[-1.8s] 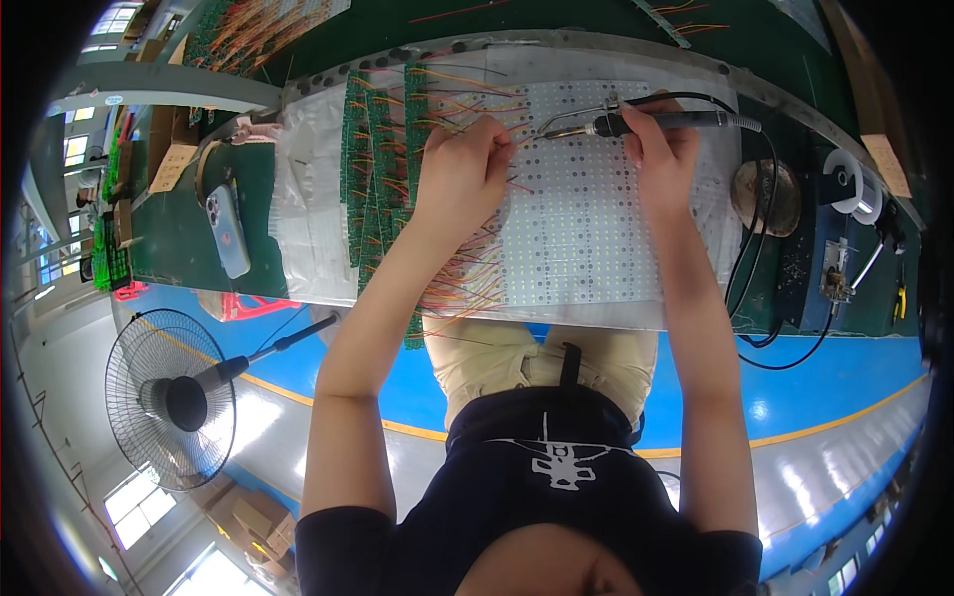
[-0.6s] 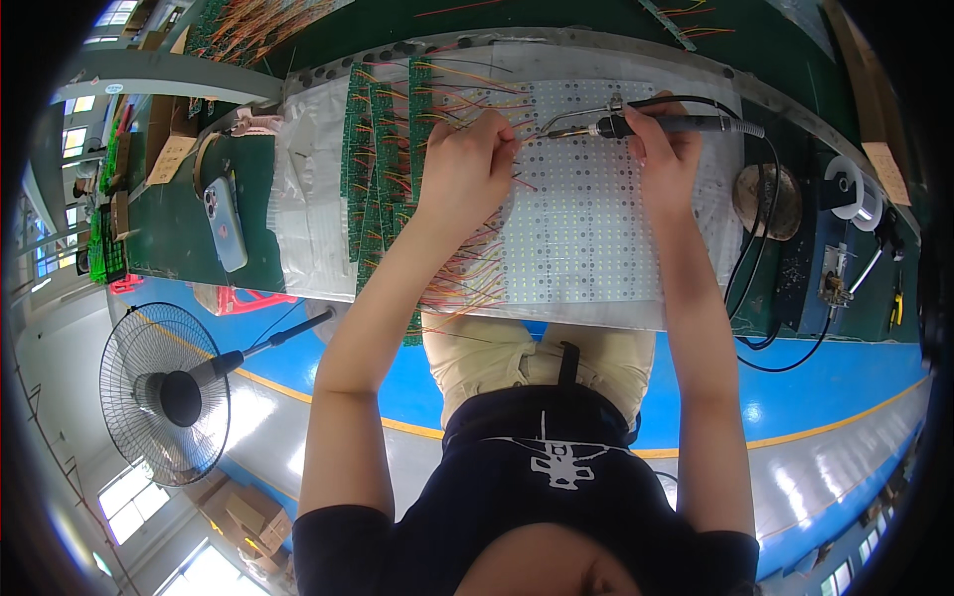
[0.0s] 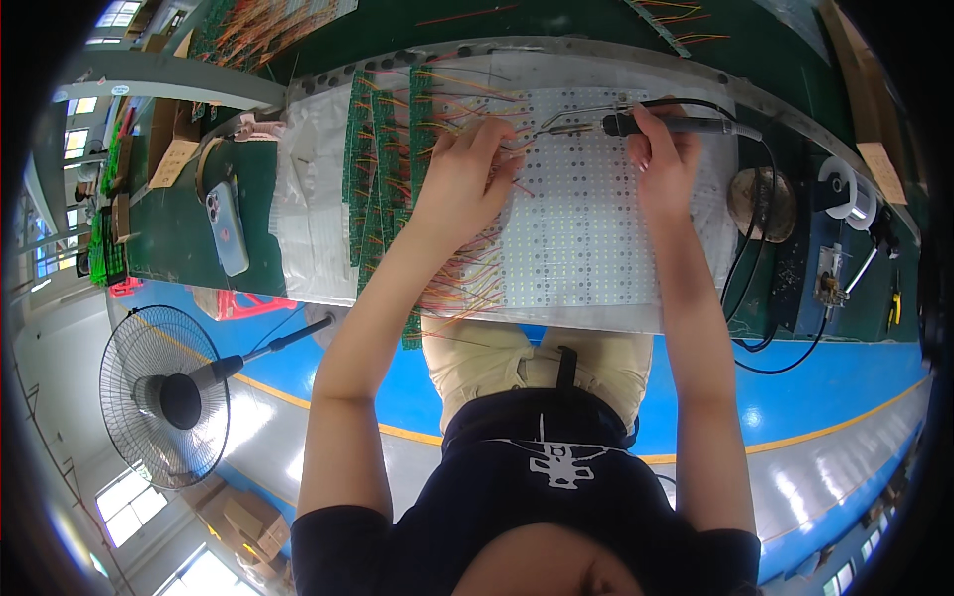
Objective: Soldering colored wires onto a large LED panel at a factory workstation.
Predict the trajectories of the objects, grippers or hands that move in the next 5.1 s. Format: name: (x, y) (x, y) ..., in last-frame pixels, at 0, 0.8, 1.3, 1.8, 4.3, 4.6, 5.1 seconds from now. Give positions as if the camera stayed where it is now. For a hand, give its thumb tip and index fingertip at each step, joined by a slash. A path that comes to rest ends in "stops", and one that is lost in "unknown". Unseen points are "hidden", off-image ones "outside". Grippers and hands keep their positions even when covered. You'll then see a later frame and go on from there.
thin red wire: hidden (522, 165) (522, 165) (518, 145) stops

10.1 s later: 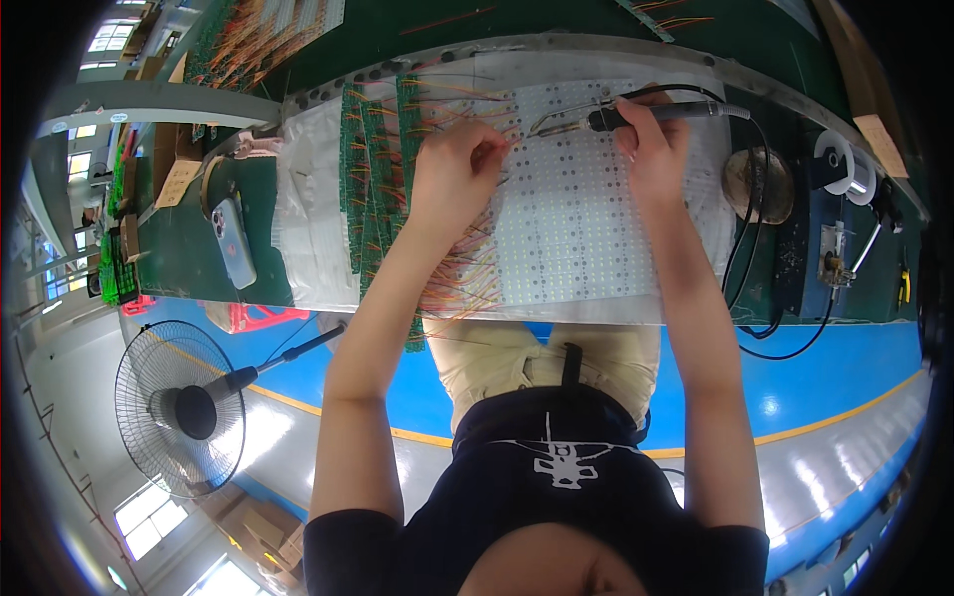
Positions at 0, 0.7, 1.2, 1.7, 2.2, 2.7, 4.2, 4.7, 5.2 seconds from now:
left hand: (500, 152)/(498, 143) (491, 168)/(495, 170) (492, 161)/(493, 154) (497, 157)/(491, 156) (501, 157)/(493, 157) (500, 157)/(492, 158) (498, 161)/(494, 159) (496, 159)/(494, 156) (408, 224)/(406, 207)

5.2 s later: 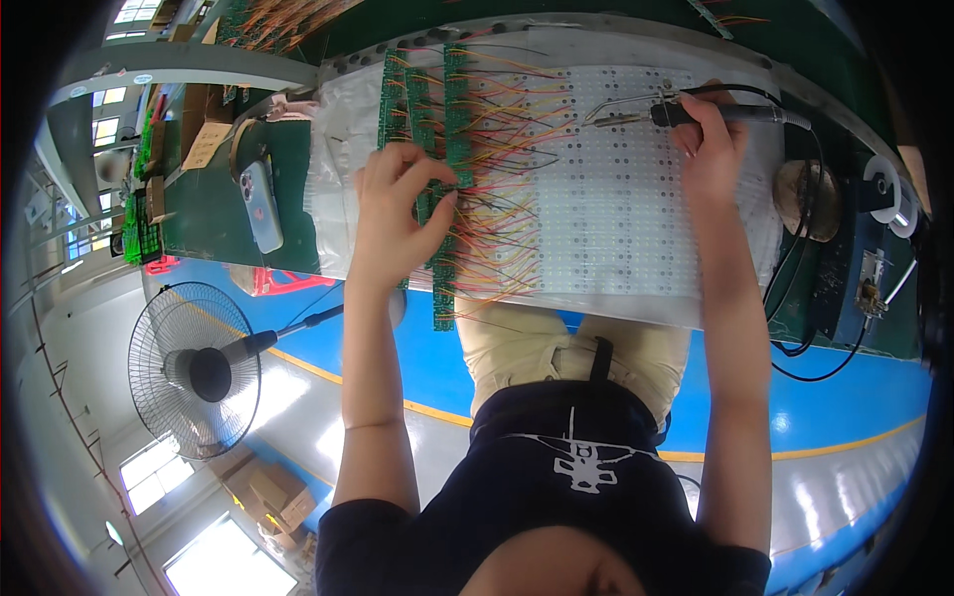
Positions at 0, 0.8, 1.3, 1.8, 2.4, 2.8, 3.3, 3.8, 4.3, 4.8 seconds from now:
soldering iron with solder feed tube: (687, 113) (684, 110) (673, 99) (687, 99) (689, 105) (701, 104) (709, 95) (719, 103) stops
short green circuit board strip with wires: (710, 18) (710, 18) (710, 18) outside outside (457, 172) (488, 217) (480, 220) stops
left hand: (448, 197)/(447, 179) (447, 174)/(434, 175) (514, 35)/(491, 41) outside outside (399, 171)/(394, 169) (450, 156)/(444, 141) (480, 126)/(477, 113) (526, 131)/(529, 121) (526, 144)/(528, 135)
right hand: (686, 96)/(693, 104) (671, 93)/(677, 103) (658, 88)/(655, 96) (684, 90)/(681, 104) (678, 92)/(680, 109) (687, 90)/(689, 95) (711, 78)/(707, 79) (720, 84)/(723, 89) (723, 88)/(725, 97) (726, 93)/(728, 108)

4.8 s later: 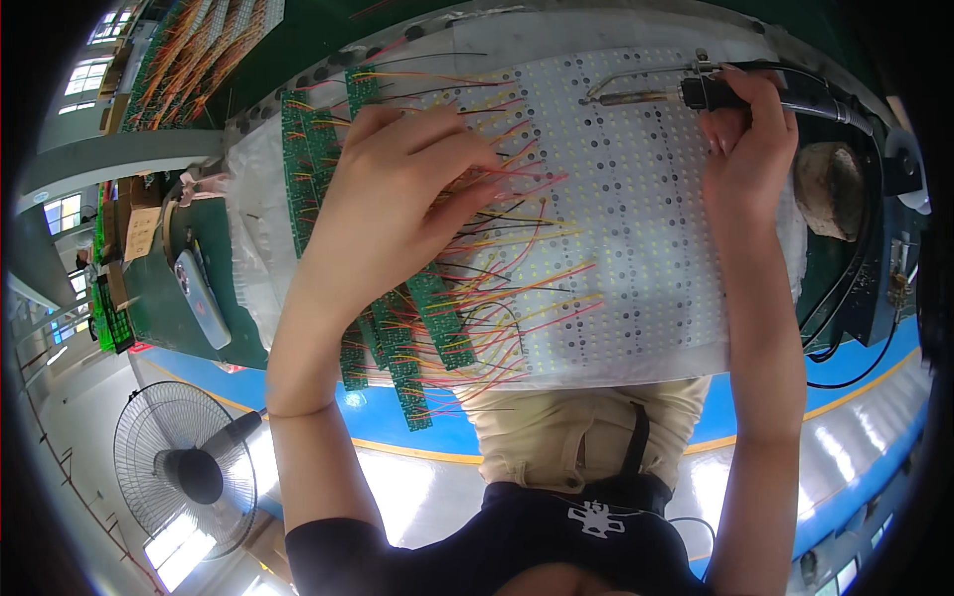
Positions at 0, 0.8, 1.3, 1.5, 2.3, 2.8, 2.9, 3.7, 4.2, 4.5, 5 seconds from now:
soldering iron with solder feed tube: (730, 92) (735, 86) (733, 87) (733, 89) (745, 121) (714, 139) (714, 140) (710, 140) (711, 141) (726, 140) (736, 137)
left hand: (479, 185)/(479, 174) (450, 170)/(454, 163) (432, 167)/(434, 162) (467, 176)/(469, 166) (469, 179)/(463, 172) (483, 179)/(474, 175) (485, 180)/(476, 177) (485, 181)/(474, 175) (486, 182)/(476, 177) (485, 180)/(475, 176) (493, 179)/(491, 166)
right hand: (734, 71)/(741, 91) (744, 71)/(732, 80) (737, 68)/(730, 81) (737, 68)/(731, 78) (749, 101)/(749, 126) (718, 120)/(718, 141) (717, 121)/(718, 141) (709, 125)/(713, 135) (714, 125)/(712, 134) (730, 125)/(729, 136) (744, 123)/(750, 147)

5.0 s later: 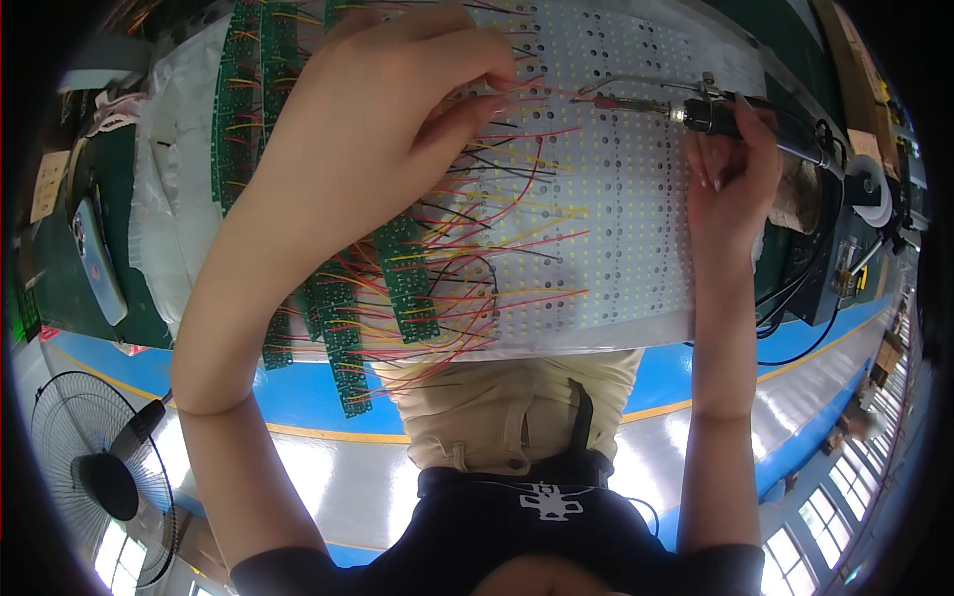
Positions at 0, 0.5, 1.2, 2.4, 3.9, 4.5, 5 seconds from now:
soldering iron with solder feed tube: (730, 121) (724, 119) (720, 120) (701, 127) (705, 129) (702, 117) (694, 100)
short green circuit board strip with wires: (404, 270) (404, 270) (404, 270) (404, 270) (404, 270) (404, 270) (403, 239)
thin red wire: hidden outside (521, 108) (522, 119) (519, 124) hidden hidden
left hand: (495, 101)/(500, 85) (444, 7)/(483, 4) (451, 93)/(470, 83) (473, 127)/(468, 122) (466, 132)/(469, 128) (346, 16)/(318, 29) (360, 208)/(336, 215)
right hand: (742, 111)/(741, 132) (738, 107)/(729, 115) (734, 106)/(724, 111) (720, 115)/(711, 110) (725, 118)/(718, 115) (710, 101)/(709, 108) (701, 84)/(692, 89)

